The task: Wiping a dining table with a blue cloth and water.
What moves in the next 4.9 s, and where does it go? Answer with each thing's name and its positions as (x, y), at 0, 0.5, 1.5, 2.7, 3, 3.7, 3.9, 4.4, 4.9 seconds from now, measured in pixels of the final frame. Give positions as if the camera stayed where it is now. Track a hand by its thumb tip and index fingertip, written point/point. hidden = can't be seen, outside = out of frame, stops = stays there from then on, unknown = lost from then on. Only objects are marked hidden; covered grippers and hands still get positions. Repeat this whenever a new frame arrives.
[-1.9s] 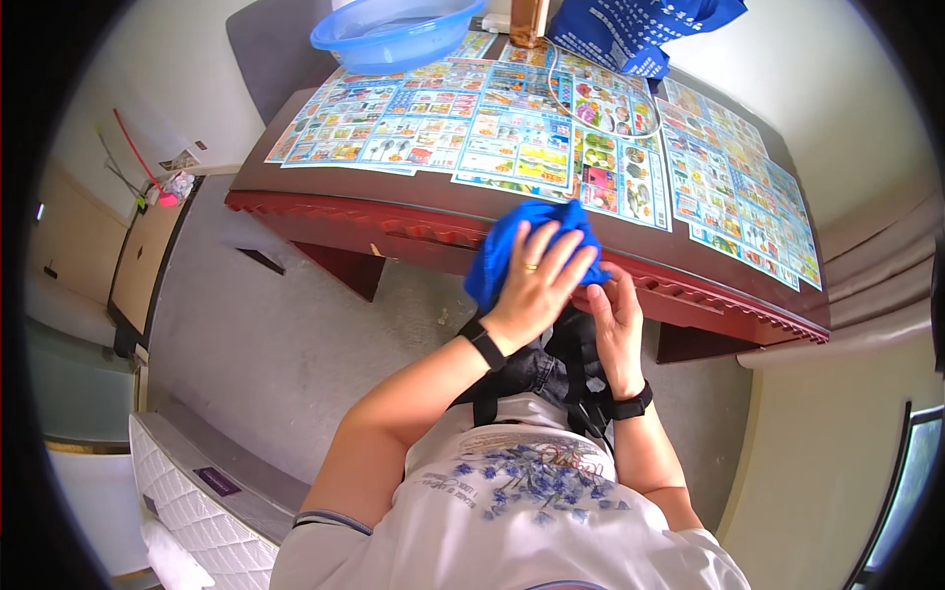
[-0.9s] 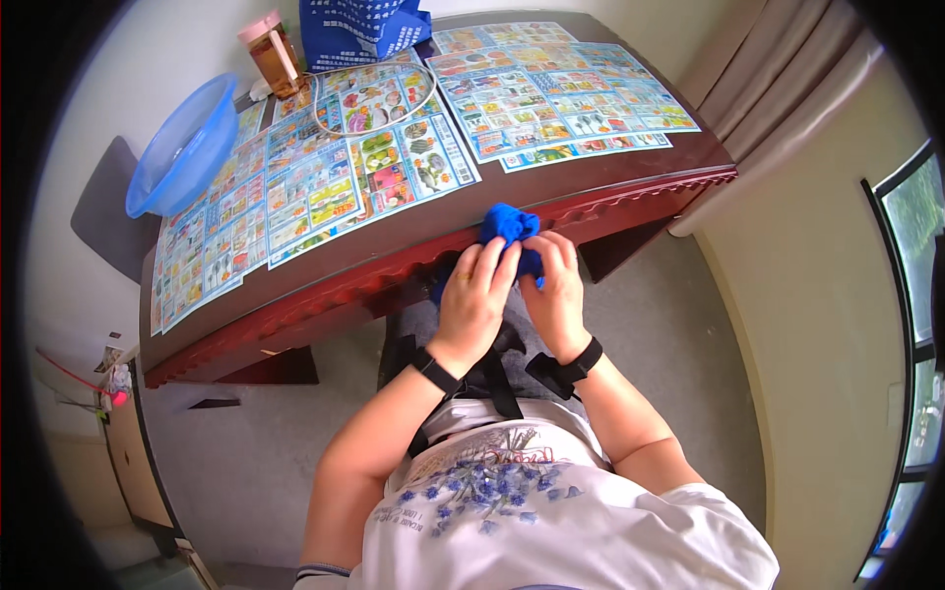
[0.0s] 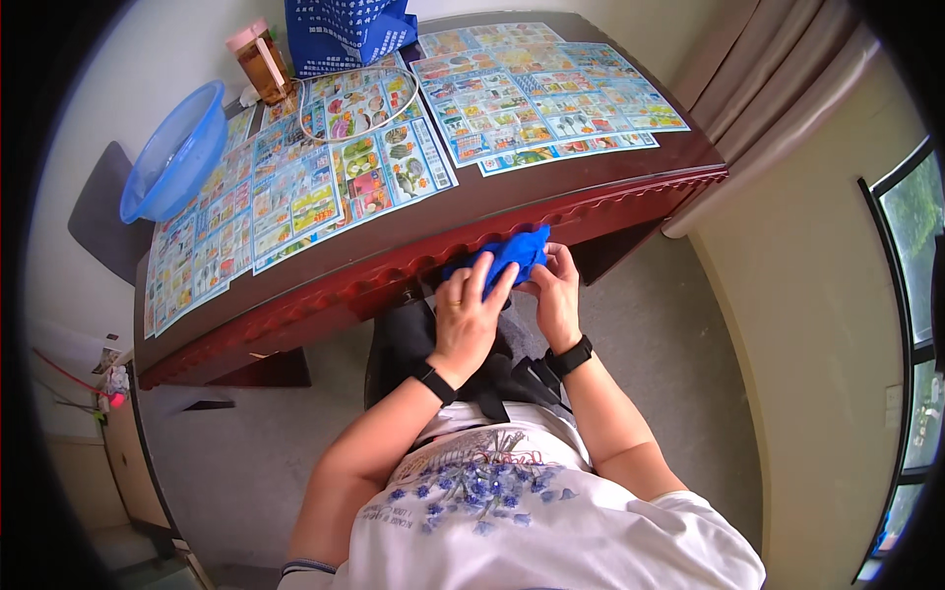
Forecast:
blue cloth: (512, 255) (505, 253) (439, 281) (342, 312) (322, 327) (280, 332) (292, 341) (280, 348) (317, 331)
left hand: (496, 298)/(520, 270) (488, 289)/(504, 261) (422, 308)/(430, 287) (335, 337)/(329, 318) (312, 356)/(304, 334) (282, 348)/(267, 337) (294, 351)/(281, 343) (276, 363)/(263, 353) (329, 341)/(302, 322)
right hand: (537, 264)/(542, 248) (520, 267)/(527, 244) (467, 293)/(457, 271) (372, 326)/(353, 305) (352, 339)/(330, 309) (312, 346)/(289, 323) (321, 345)/(299, 326) (313, 360)/(287, 335) (340, 347)/(319, 309)

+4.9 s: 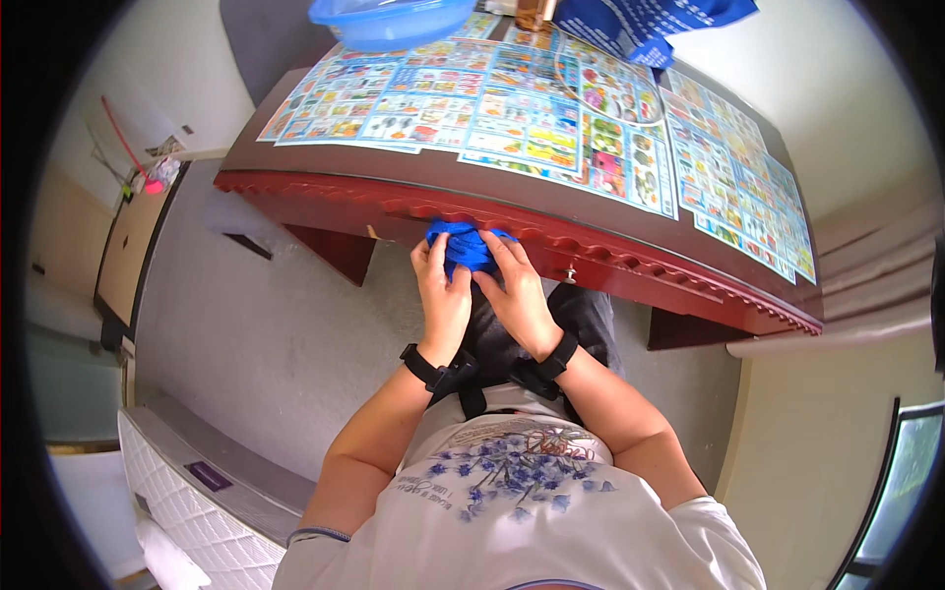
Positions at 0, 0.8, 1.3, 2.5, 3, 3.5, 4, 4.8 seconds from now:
blue cloth: (467, 248) (686, 304) (692, 305) (688, 305) (582, 279) (638, 299) (515, 276) (510, 256)
left hand: (464, 263)/(451, 230) (665, 323)/(686, 290) (670, 319)/(688, 298) (665, 328)/(674, 305) (571, 313)/(582, 281) (618, 331)/(635, 301) (520, 316)/(528, 284) (520, 273)/(497, 244)
right hand: (485, 276)/(491, 231) (685, 325)/(709, 297) (688, 324)/(709, 312) (678, 315)/(694, 310) (577, 284)/(574, 288) (637, 304)/(637, 304) (529, 293)/(525, 274) (529, 271)/(525, 257)

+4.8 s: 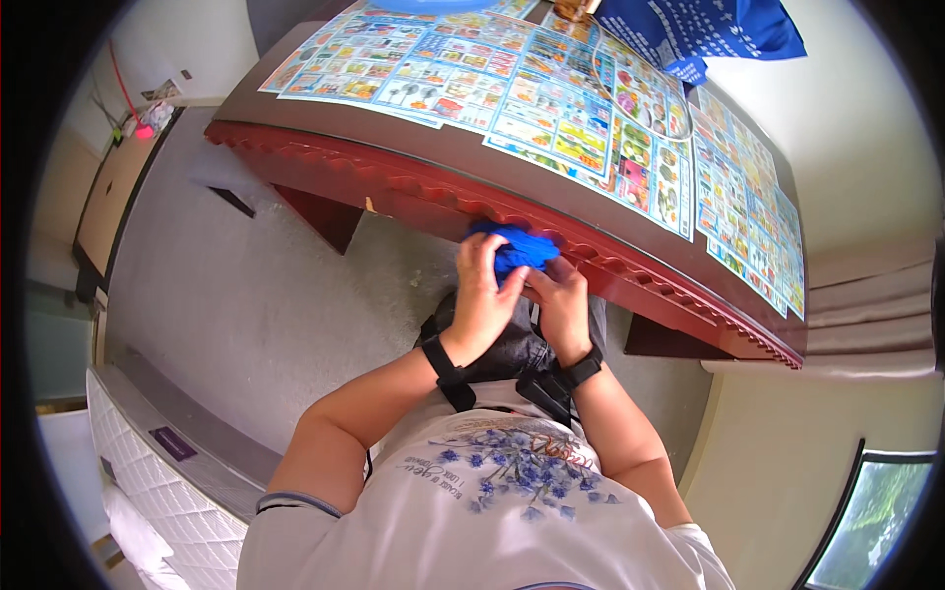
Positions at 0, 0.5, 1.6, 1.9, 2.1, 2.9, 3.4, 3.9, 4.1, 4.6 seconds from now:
blue cloth: (515, 249) (443, 230) (395, 214) (375, 171) (422, 111) (446, 110) (488, 36) (491, 32) (492, 44) (476, 147)
left hand: (522, 268)/(505, 235) (446, 240)/(424, 227) (389, 220)/(377, 205) (377, 175)/(366, 150) (433, 122)/(420, 88) (456, 148)/(486, 112) (505, 61)/(520, 35) (513, 50)/(517, 34) (512, 64)/(516, 47) (473, 195)/(517, 159)
right hand: (532, 267)/(529, 252) (467, 255)/(471, 235) (420, 253)/(424, 209) (411, 235)/(418, 167) (447, 183)/(463, 124) (610, 222)/(611, 207) (590, 243)/(592, 220) (588, 239)/(591, 219) (599, 231)/(600, 216) (600, 225)/(602, 213)

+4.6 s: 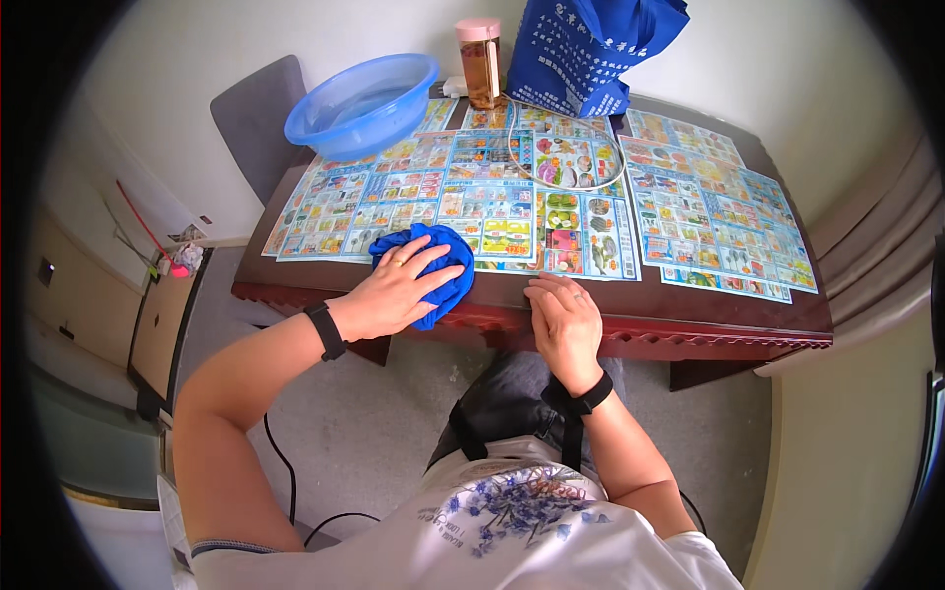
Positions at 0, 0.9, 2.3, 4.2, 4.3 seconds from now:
blue cloth: (427, 270) (485, 148) (524, 252) (542, 121) (541, 122)
white cable: (564, 187) (564, 187) (564, 187) (572, 107) (571, 106)
left hand: (437, 308)/(462, 269) (508, 162)/(518, 142) (527, 288)/(560, 260) (567, 129)/(565, 110) (567, 132)/(566, 112)
right hand: (545, 302)/(540, 292) (539, 321)/(532, 301) (559, 306)/(561, 283) (563, 326)/(558, 301) (563, 324)/(558, 300)

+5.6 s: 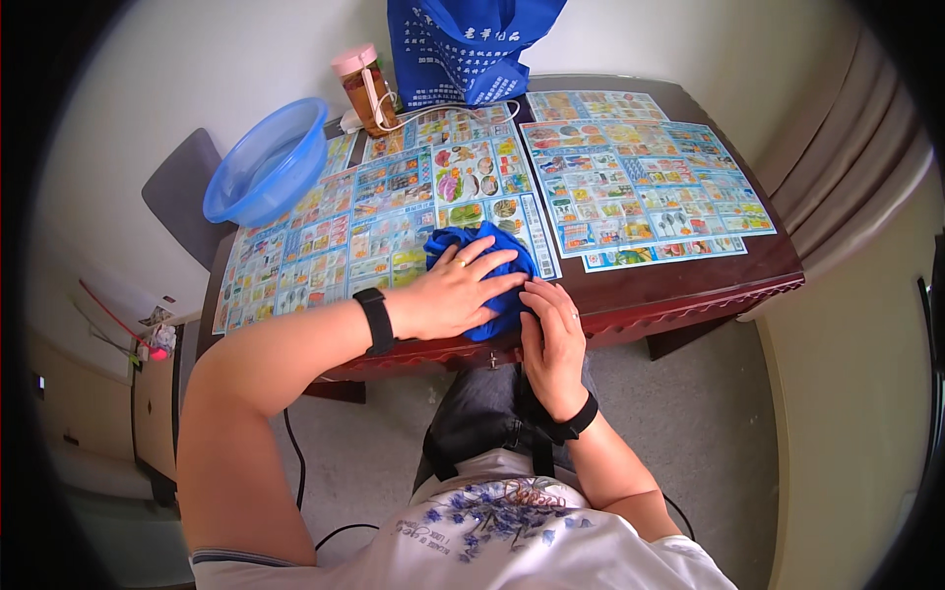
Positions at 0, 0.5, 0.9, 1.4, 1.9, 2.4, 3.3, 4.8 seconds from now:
blue cloth: (481, 274) (491, 174) (486, 137) (484, 129) (472, 207) (525, 281) (527, 144) (586, 261)
white cable: (443, 106) (443, 106) (453, 103) (455, 99) (465, 121) stops
left hand: (495, 315)/(524, 280) (514, 192)/(528, 165) (511, 143)/(515, 125) (511, 137)/(513, 119) (489, 234)/(508, 203) (528, 328)/(559, 296) (551, 157)/(556, 137) (595, 320)/(617, 293)
right hand: (535, 315)/(532, 295) (530, 322)/(527, 304) (527, 333)/(521, 313) (526, 333)/(520, 314) (526, 319)/(526, 298) (539, 321)/(556, 286) (622, 297)/(629, 278) (618, 287)/(632, 263)

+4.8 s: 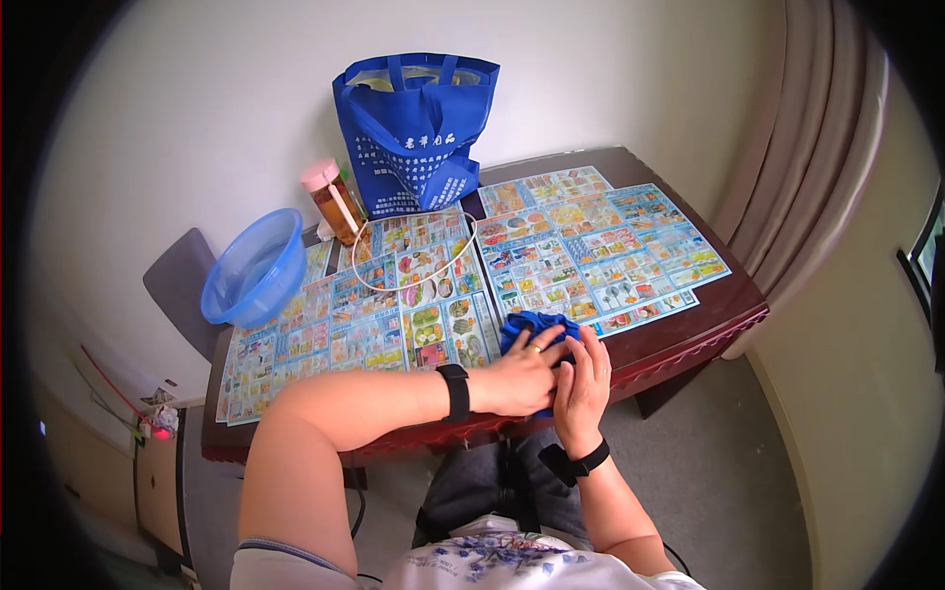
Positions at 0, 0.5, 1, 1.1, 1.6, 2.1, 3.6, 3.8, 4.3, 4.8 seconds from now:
blue cloth: (540, 344) (558, 300) (514, 219) (510, 211) (504, 212) (546, 309) (526, 204) (531, 226) (507, 350) (306, 413)
left hand: (555, 396)/(574, 367) (573, 329)/(595, 300) (541, 229)/(543, 210) (536, 220)/(536, 202) (530, 220)/(533, 203) (553, 341)/(580, 314) (552, 213)/(555, 196) (553, 241)/(562, 221) (516, 384)/(542, 359) (323, 435)/(329, 405)
right hand: (568, 364)/(577, 340) (576, 363)/(585, 341) (562, 373)/(570, 357) (561, 375)/(568, 358) (561, 375)/(573, 350) (564, 366)/(594, 335) (563, 372)/(576, 350) (565, 367)/(579, 347) (580, 355)/(591, 336) (545, 370)/(552, 349)

